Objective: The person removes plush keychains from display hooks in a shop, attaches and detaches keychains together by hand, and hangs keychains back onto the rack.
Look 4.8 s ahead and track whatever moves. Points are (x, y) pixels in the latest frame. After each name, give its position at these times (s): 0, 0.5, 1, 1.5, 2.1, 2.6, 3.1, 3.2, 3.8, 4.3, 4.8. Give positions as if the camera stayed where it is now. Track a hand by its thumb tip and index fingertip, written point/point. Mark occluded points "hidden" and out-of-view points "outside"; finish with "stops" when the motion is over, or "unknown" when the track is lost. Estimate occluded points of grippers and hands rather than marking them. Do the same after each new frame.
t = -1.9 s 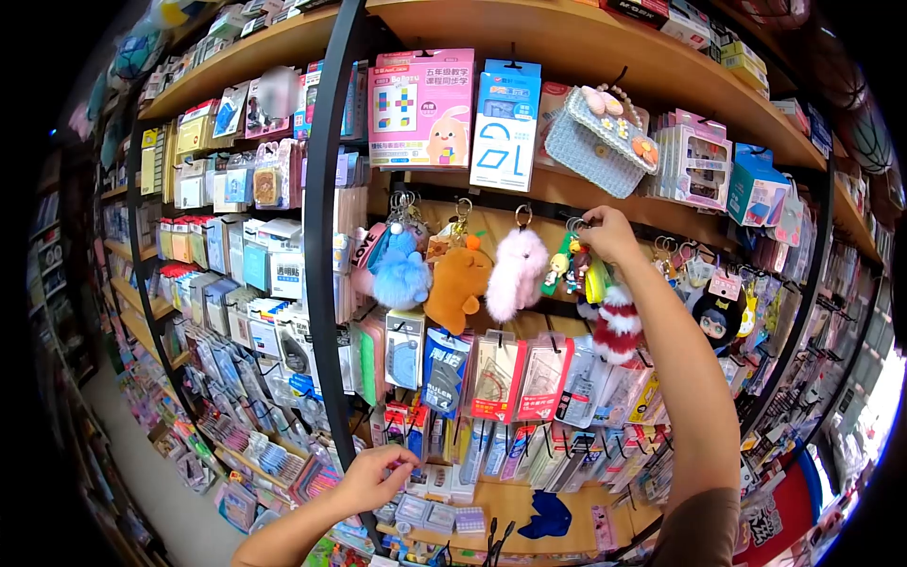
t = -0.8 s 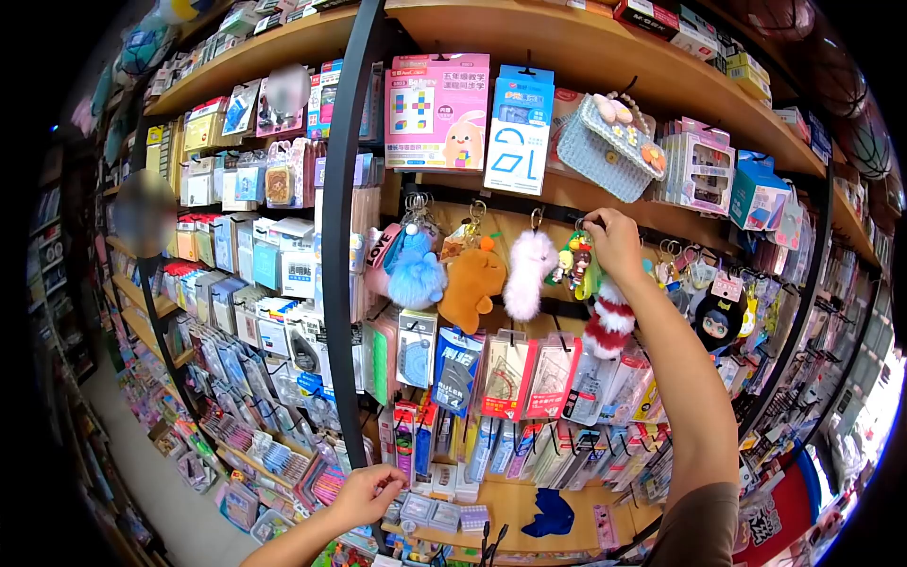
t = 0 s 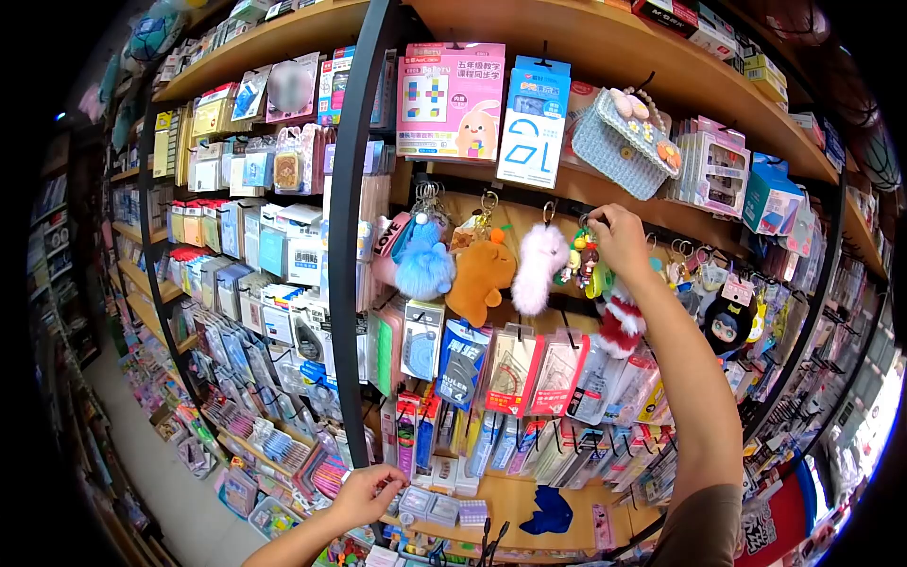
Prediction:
bunch of fluffy pom-pom keychains: (619, 315) (619, 315) (619, 315) (619, 315) (630, 268) (633, 270) (641, 292) (652, 299) (572, 453) (471, 527) (477, 535)
left hand: (399, 484)/(402, 481) (435, 497)/(435, 494) (719, 445)/(726, 434) (591, 503)/(585, 493) outside outside outside outside (409, 521)/(410, 516) (462, 497)/(460, 467) (471, 504)/(469, 483)
right hand: (593, 223)/(595, 219) (619, 230)/(624, 207) (707, 285)/(706, 280) (668, 244)/(667, 240) (621, 225)/(626, 218) (617, 227)/(619, 219) (644, 230)/(643, 221) (652, 239)/(653, 222) (594, 393)/(592, 371) (472, 487)/(475, 467) (474, 499)/(479, 482)

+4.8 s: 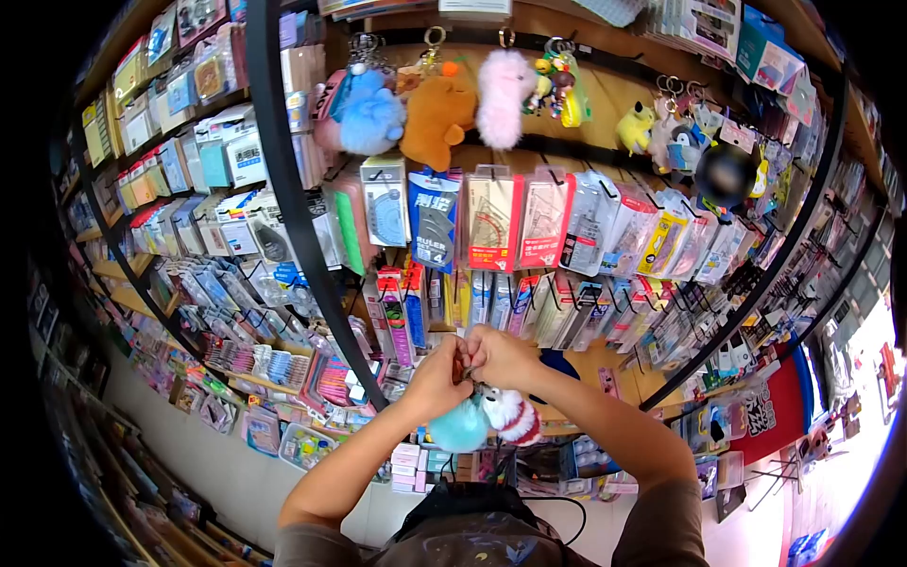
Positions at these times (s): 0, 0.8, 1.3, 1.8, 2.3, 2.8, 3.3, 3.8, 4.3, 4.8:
bunch of fluffy pom-pom keychains: (483, 417) (534, 395) (509, 404) (465, 427) (474, 409) (463, 407) (481, 388) (465, 407) (471, 393) (464, 388)
blue cloth: (558, 364) (558, 364) (558, 364) (560, 376) (597, 378) (596, 393) (569, 379) (535, 402) (522, 422) (524, 400)
left hand: (469, 382)/(463, 357) (524, 368)/(533, 353) (512, 370)/(508, 358) (466, 415)/(455, 407) (464, 409)/(455, 400) (444, 408)/(440, 398) (444, 389)/(481, 370) (500, 423)/(496, 379) (508, 418)/(500, 374) (523, 424)/(494, 376)
right hand: (472, 374)/(473, 354) (587, 363)/(590, 359) (562, 399)/(574, 381) (564, 392)/(569, 390) (604, 385)/(593, 378) (619, 387)/(601, 381) (562, 372)/(551, 358) (497, 414)/(495, 388) (510, 427)/(505, 393) (513, 389)/(506, 366)

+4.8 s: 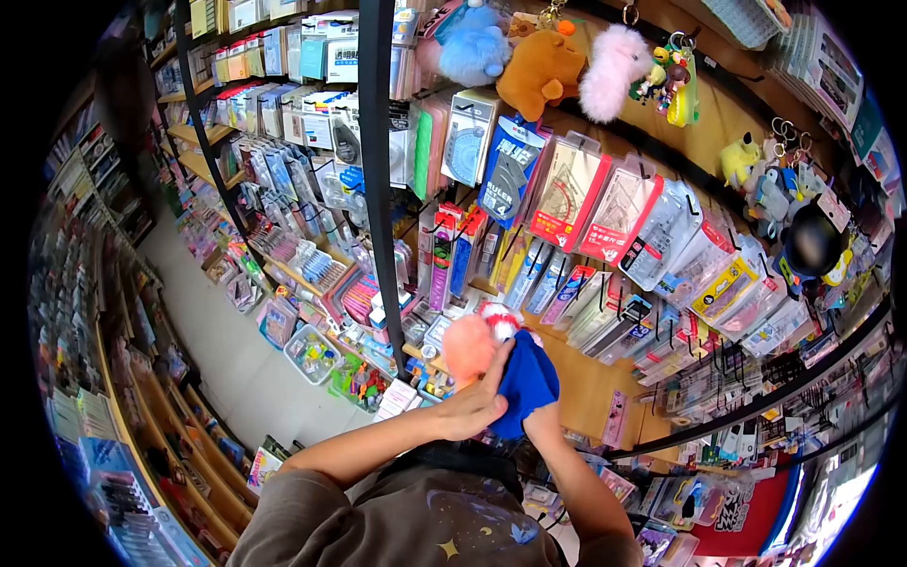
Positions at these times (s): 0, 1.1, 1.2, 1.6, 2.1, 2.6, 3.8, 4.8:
bunch of fluffy pom-pom keychains: (475, 346) (466, 353) (465, 350) (471, 348) (482, 354) (496, 370) (491, 383) (483, 417)
blue cloth: (524, 381) (527, 384) (529, 384) (521, 395) (564, 411) (611, 424) (567, 394) (560, 428)
left hand: (511, 404)/(506, 343) (504, 404)/(508, 343) (501, 404)/(504, 344) (516, 432)/(512, 359) (510, 432)/(509, 361) (518, 402)/(520, 360) (516, 399)/(526, 375) (483, 344)/(539, 373)
right hand: (521, 366)/(524, 341) (529, 366)/(531, 351) (532, 365)/(528, 356) (518, 373)/(519, 346) (558, 374)/(561, 363) (582, 381)/(567, 377) (530, 386)/(530, 368) (517, 398)/(513, 387)

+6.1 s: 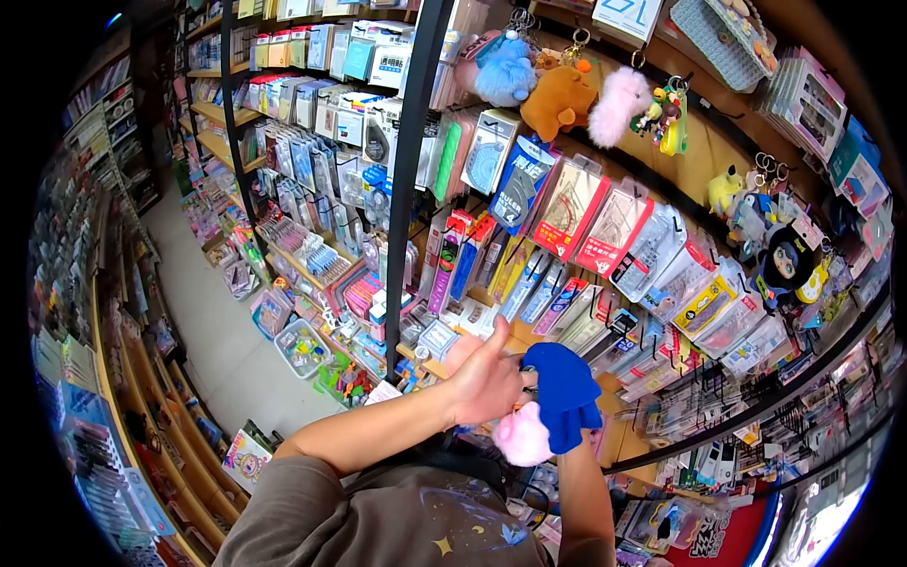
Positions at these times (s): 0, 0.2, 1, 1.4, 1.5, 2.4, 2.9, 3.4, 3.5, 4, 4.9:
bunch of fluffy pom-pom keychains: (517, 425) (523, 420) (528, 418) (534, 420) (534, 418) (519, 408) (528, 411) (488, 345) (490, 349) (492, 329) (501, 320)
blue cloth: (563, 393) (573, 385) (572, 393) (581, 388) (589, 383) (562, 388) (575, 382) (570, 384) (579, 380) (564, 402) (547, 398)
left hand: (501, 318)/(556, 349) (494, 310)/(552, 343) (483, 305)/(543, 343) (496, 313)/(556, 336) (491, 306)/(553, 332) (473, 301)/(540, 332) (481, 307)/(544, 342) (518, 378)/(521, 340) (526, 389)/(522, 342) (499, 415)/(520, 407) (500, 398)/(523, 387)
right hand: (521, 384)/(528, 362) (519, 382)/(525, 358) (531, 371)/(538, 359) (536, 372)/(543, 359) (536, 367)/(541, 364) (529, 371)/(528, 358) (534, 363)/(530, 362) (533, 369)/(531, 356) (542, 369)/(541, 359) (538, 381)/(540, 370) (532, 374)/(529, 355)

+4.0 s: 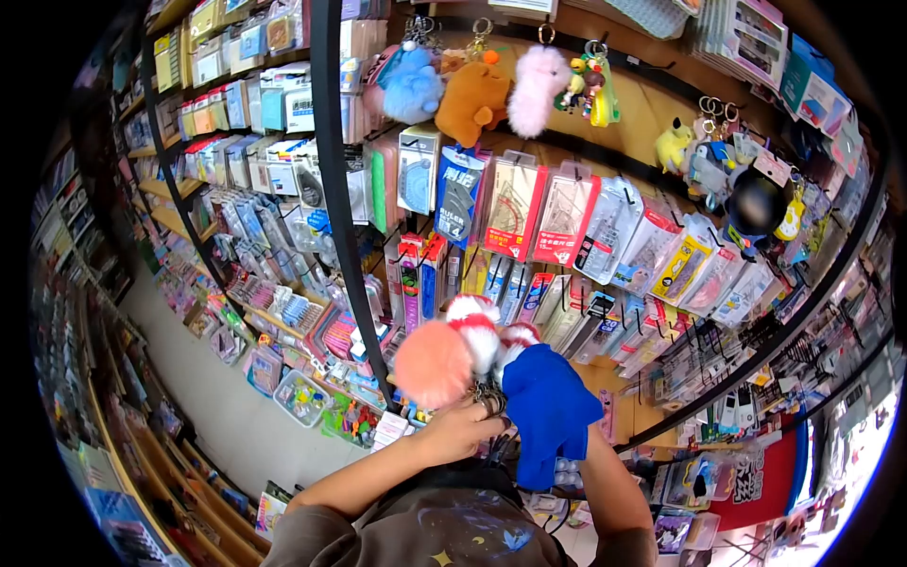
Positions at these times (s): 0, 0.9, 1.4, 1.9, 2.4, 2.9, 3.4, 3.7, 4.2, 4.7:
bunch of fluffy pom-pom keychains: (456, 354) (463, 344) (470, 348) (471, 347) (466, 356) (457, 356) (454, 352) (461, 348) (450, 391) (452, 439)
blue cloth: (547, 411) (528, 411) (530, 407) (525, 410) (525, 426) (527, 432) (519, 432) (526, 422) (490, 399) (509, 406)
left hand: (485, 437)/(503, 425) (481, 422)/(500, 407) (476, 433)/(492, 416) (471, 434)/(485, 422) (479, 447)/(488, 436) (472, 438)/(490, 431) (472, 421)/(471, 425) (464, 414)/(464, 425) (477, 395)/(483, 362) (478, 383)/(480, 380)
right hand: (516, 395)/(515, 384) (507, 390)/(501, 371) (502, 388)/(496, 369) (499, 388)/(490, 371) (513, 399)/(497, 389) (510, 410)/(495, 398) (497, 412)/(487, 399) (525, 390)/(512, 385) (488, 398)/(482, 360) (501, 377)/(488, 368)

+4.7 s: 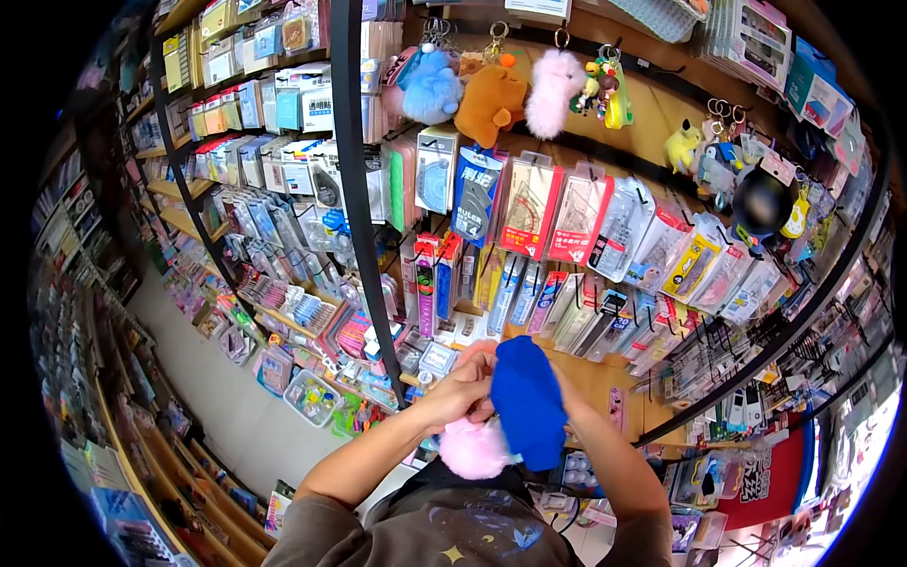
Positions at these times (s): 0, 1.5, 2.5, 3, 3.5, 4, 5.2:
bunch of fluffy pom-pom keychains: (475, 432) (485, 430) (493, 443) (510, 439) (494, 453) (497, 468) (514, 469)
blue cloth: (529, 400) (540, 409) (543, 416) (586, 394) (528, 409) (545, 417) (548, 410)
left hand: (500, 376)/(502, 374) (503, 374)/(512, 362) (509, 389)/(515, 380) (500, 386)/(514, 373) (505, 389)/(518, 380) (489, 372)/(530, 382) (489, 362)/(551, 381)
right hand: (522, 371)/(508, 363) (541, 365)/(516, 362) (523, 402)/(517, 374) (552, 399)/(550, 387) (518, 401)/(518, 361) (540, 364)/(514, 374) (532, 388)/(532, 374)

